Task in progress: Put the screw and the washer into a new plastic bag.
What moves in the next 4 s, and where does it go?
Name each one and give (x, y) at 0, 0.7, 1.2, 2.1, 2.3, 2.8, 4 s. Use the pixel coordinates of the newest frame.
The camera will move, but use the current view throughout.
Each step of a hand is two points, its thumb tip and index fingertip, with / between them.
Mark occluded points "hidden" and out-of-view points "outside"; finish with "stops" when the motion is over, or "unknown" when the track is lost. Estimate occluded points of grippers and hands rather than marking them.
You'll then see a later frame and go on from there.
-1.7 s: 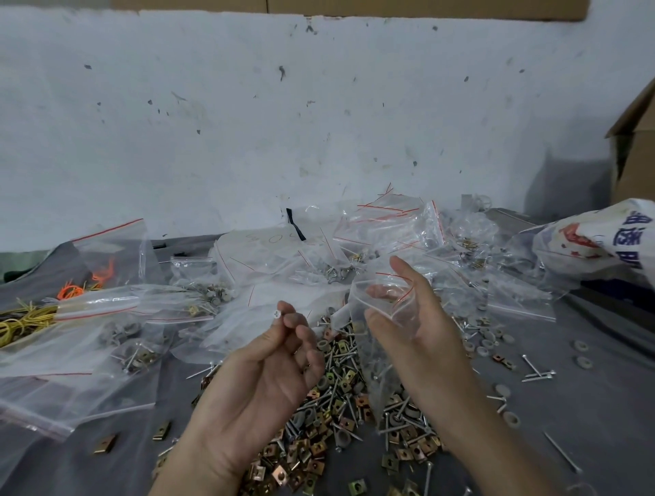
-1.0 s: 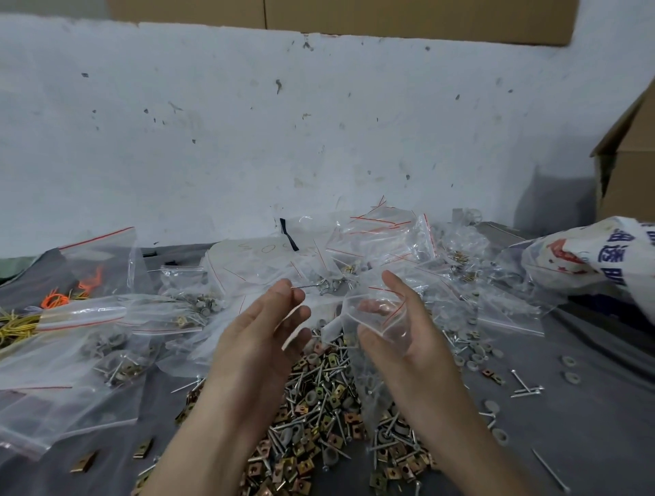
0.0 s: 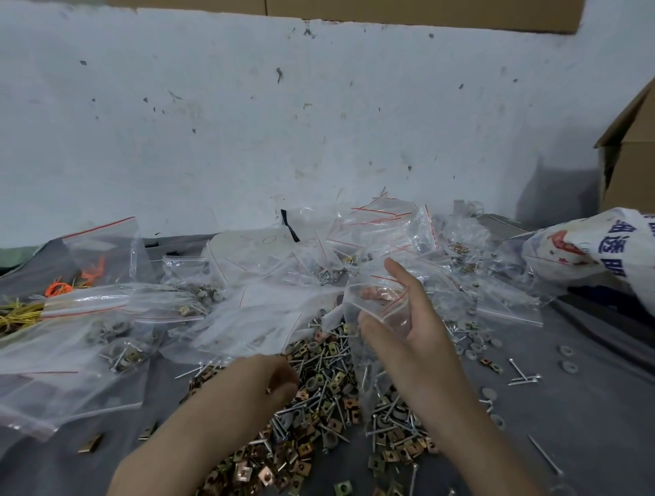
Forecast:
silver screw: hidden hidden (300, 401) (304, 327) (306, 325) (318, 334) (312, 301)
left hand: (299, 380)/(304, 383) (294, 394)/(286, 405) (297, 390)/(289, 397) (284, 323)/(292, 314) (291, 323)/(297, 308) (305, 325)/(313, 313) (304, 307)/(309, 300)
right hand: (368, 323)/(389, 251) (362, 321)/(386, 250) (372, 323)/(392, 250) (362, 314)/(389, 253) (360, 313)/(385, 256) (360, 311)/(384, 254) (361, 316)/(378, 261)

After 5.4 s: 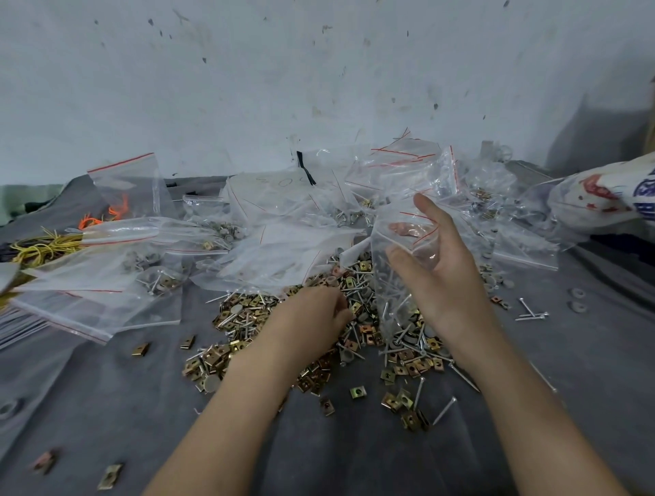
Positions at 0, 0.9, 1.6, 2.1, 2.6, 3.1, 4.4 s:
silver screw: hidden (336, 274) (334, 265) (312, 250) (325, 246) (322, 240) hidden
left hand: (351, 307)/(343, 308) (333, 272)/(345, 263) (339, 268)/(349, 254) (320, 251)/(331, 247) (323, 258)/(337, 253) (323, 250)/(325, 238) (309, 294)/(318, 296)
right hand: (390, 245)/(416, 189) (389, 249)/(409, 196) (388, 245)/(411, 192) (389, 247)/(408, 195) (388, 247)/(409, 194) (391, 248)/(410, 196) (387, 253)/(408, 199)

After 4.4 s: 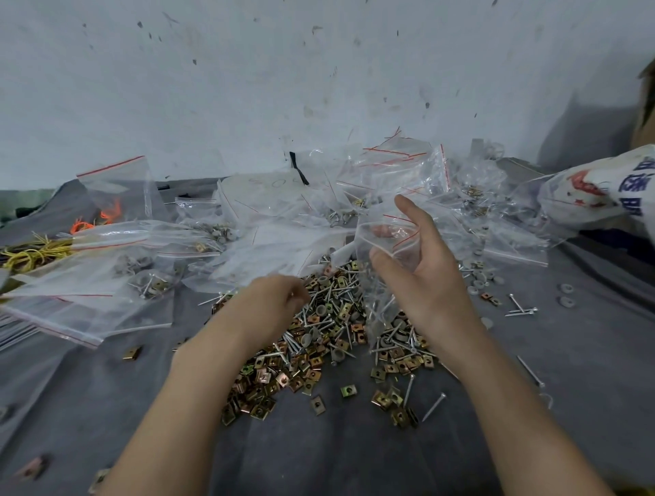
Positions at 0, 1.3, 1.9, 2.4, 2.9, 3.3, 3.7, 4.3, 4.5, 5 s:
silver screw: hidden (327, 245) (315, 247) (266, 220) (278, 198) (374, 227) hidden hidden hidden hidden
left hand: (300, 294)/(309, 296) (324, 258)/(324, 247) (312, 245)/(319, 226) (281, 230)/(280, 212) (272, 210)/(274, 205) (361, 198)/(371, 186) (312, 248)/(317, 248) (319, 315)/(304, 333) (322, 309)/(302, 306) (305, 296)/(308, 299)

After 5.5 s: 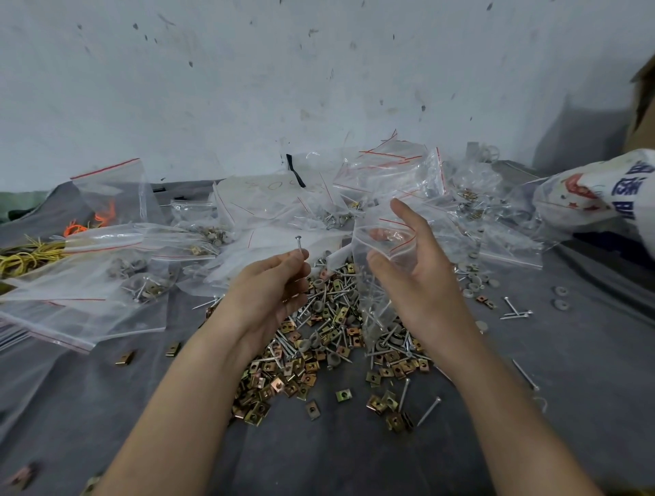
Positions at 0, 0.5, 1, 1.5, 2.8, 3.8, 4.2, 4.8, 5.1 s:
silver screw: (300, 244) (299, 241) (295, 242) (289, 226) hidden hidden hidden hidden hidden
left hand: (303, 254)/(313, 255) (304, 243)/(304, 230) (301, 239)/(302, 219) (293, 228)/(295, 217) (314, 275)/(317, 276) (317, 319)/(306, 333) (317, 310)/(315, 315) (311, 311)/(316, 311) (298, 311)/(311, 311)

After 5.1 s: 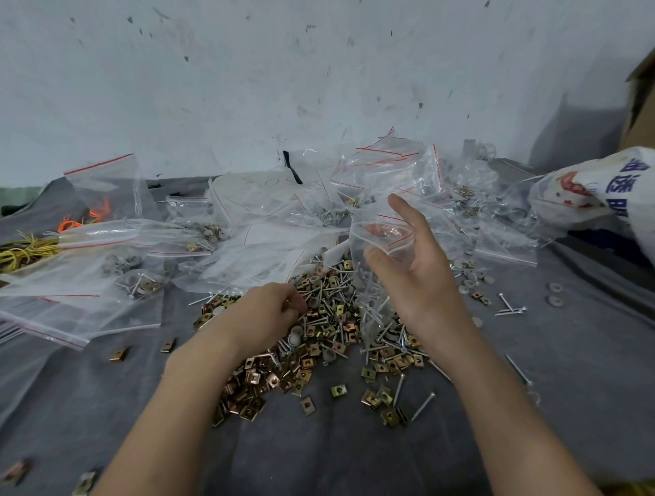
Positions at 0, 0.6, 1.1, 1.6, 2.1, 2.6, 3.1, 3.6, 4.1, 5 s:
small clear zip bag with red stripe: (377, 265) (378, 264) (378, 265) (374, 267) (363, 269) (351, 267) (321, 308) (319, 316) (322, 317) (336, 286)
brass square clip nut: hidden hidden hidden hidden (254, 376) hidden hidden hidden hidden (263, 235)
left hand: (293, 307)/(306, 308) (302, 323)/(309, 321) (298, 320)/(299, 322) (255, 332)/(265, 332) (256, 369)/(265, 357) (237, 365)/(249, 356) (254, 327)/(252, 328) (281, 299)/(273, 306) (288, 293)/(283, 299) (262, 239)/(269, 228)
right hand: (367, 251)/(384, 199) (370, 250)/(388, 196) (367, 253)/(382, 197) (365, 251)/(380, 197) (351, 253)/(365, 195) (339, 256)/(350, 197) (295, 290)/(287, 272) (280, 303)/(279, 288) (282, 311)/(285, 286) (308, 273)/(325, 216)

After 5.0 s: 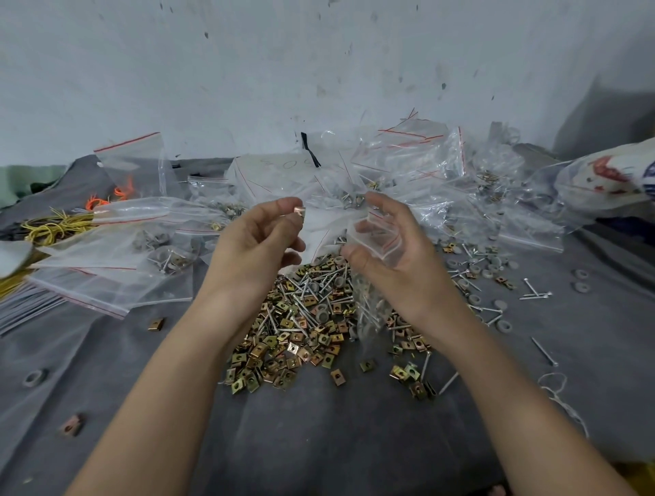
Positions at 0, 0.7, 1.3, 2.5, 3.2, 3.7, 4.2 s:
brass square clip nut: hidden hidden hidden (254, 284) (262, 259) (284, 234) (313, 229)
left hand: (298, 216)/(304, 206) (341, 191)/(350, 166) (271, 370)/(269, 344) (249, 282)/(266, 277) (260, 264)/(281, 252) (280, 235)/(300, 224) (313, 239)/(323, 212)
right hand: (343, 250)/(361, 195) (348, 254)/(377, 183) (354, 255)/(376, 189) (360, 252)/(376, 193) stops

